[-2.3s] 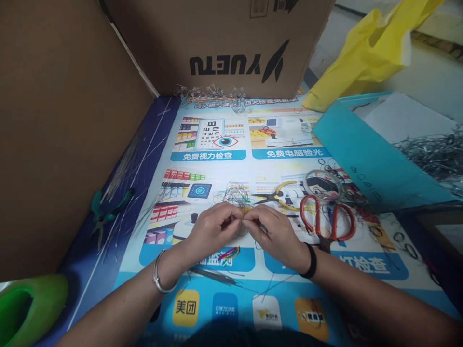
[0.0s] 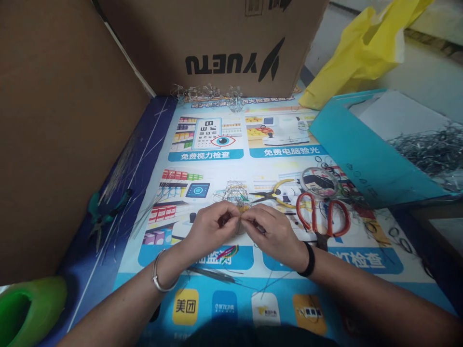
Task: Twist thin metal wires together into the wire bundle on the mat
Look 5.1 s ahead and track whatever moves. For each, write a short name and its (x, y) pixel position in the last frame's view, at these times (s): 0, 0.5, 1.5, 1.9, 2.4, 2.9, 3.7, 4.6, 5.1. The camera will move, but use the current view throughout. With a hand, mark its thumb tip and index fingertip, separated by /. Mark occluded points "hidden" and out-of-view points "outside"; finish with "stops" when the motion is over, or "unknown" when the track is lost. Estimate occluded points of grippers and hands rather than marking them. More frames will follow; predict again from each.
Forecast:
right hand: (247, 219)/(242, 222) (248, 216)/(242, 215) (249, 215)/(246, 224) stops

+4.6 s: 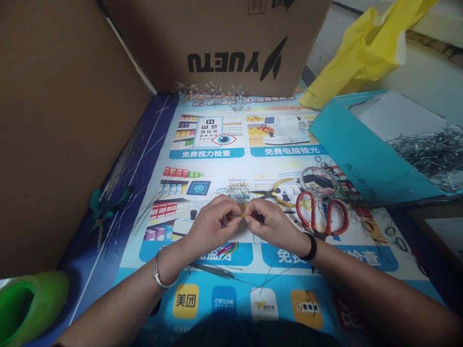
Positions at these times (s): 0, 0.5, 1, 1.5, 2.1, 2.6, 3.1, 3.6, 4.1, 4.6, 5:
right hand: (253, 219)/(251, 222) (248, 216)/(249, 221) (248, 214)/(245, 220) (246, 216)/(245, 220) (244, 215)/(246, 221) (249, 218)/(249, 222) (248, 220)/(246, 226) (249, 216)/(246, 223) stops

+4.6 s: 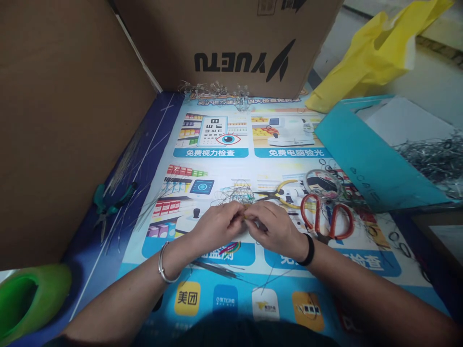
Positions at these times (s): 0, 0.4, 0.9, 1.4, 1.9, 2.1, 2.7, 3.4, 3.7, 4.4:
left hand: (238, 218)/(243, 218) (237, 217)/(241, 220) (237, 216)/(240, 220) (239, 217)/(242, 222) (238, 215)/(241, 221) (239, 218)/(244, 224) (235, 217)/(238, 221) (241, 225)/(245, 219) (237, 221)/(247, 216) (228, 206)/(237, 206)
right hand: (250, 219)/(246, 220) (251, 218)/(248, 220) (253, 219)/(252, 222) (251, 218)/(250, 221) (252, 218)/(250, 223) (252, 218)/(249, 222) (255, 219)/(251, 223) (253, 221)/(249, 225) (251, 222)/(247, 228) (260, 207)/(260, 213)

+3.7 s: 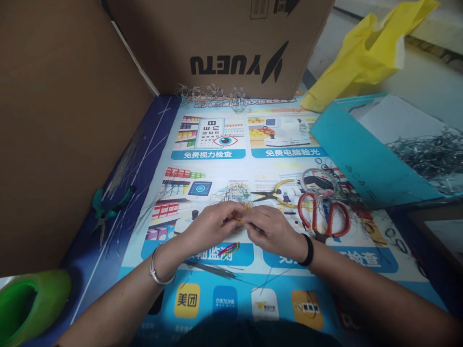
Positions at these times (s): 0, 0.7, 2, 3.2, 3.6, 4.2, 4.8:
bunch of colored twist ties: (229, 249) (229, 249) (237, 243) (233, 239) (232, 243) (234, 245) (235, 240)
left hand: (235, 222)/(245, 216) (225, 207)/(234, 206) (233, 246)/(234, 247) (228, 240)/(224, 248) (228, 247)/(224, 249) (226, 248)/(228, 251) (236, 251)/(232, 245)
right hand: (248, 222)/(244, 228) (256, 207)/(257, 213) (246, 238)/(244, 242) (247, 235)/(245, 243) (249, 242)/(247, 249) (243, 245)/(240, 251) (245, 232)/(244, 239)

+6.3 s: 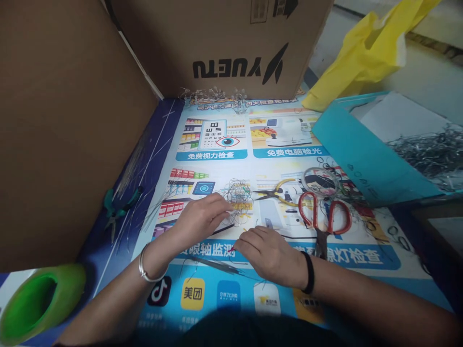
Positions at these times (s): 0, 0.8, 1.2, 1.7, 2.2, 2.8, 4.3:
silver wire bundle with yellow ties: (237, 198) (236, 195) (232, 196) (229, 198) (227, 200) (231, 209) (232, 205)
left hand: (227, 212)/(234, 210) (229, 196)/(233, 197) (227, 197)/(231, 200) (223, 198)/(224, 202) (224, 195)/(220, 202) (232, 202)/(225, 207) (229, 199)/(229, 200)
right hand: (243, 246)/(237, 248) (245, 244)/(238, 242) (251, 233)/(243, 233) (252, 226)/(245, 226) (250, 230)/(243, 230) (249, 226)/(241, 227) (249, 230)/(243, 230)

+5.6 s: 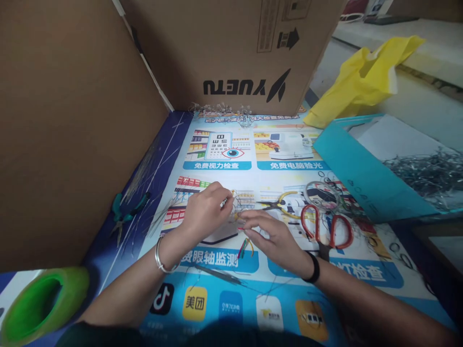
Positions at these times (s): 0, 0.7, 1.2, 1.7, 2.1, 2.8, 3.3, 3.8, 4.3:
silver wire bundle with yellow ties: (233, 207) (241, 219) (230, 218) (225, 215) (236, 214) (233, 212) stops
red twist tie: hidden hidden (247, 235) (251, 229) (256, 229) stops
left hand: (229, 198)/(230, 201) (235, 226)/(233, 229) (228, 202)/(228, 205) (240, 192)/(241, 197) (238, 188)/(237, 196) (233, 197)/(235, 203) stops
right hand: (248, 229)/(244, 230) (255, 230)/(252, 234) (254, 237)/(259, 243) (254, 229)/(260, 235) (259, 212)/(256, 218) (241, 208)/(241, 209) (242, 205)/(241, 210) (246, 205)/(244, 210) (242, 206)/(238, 208)

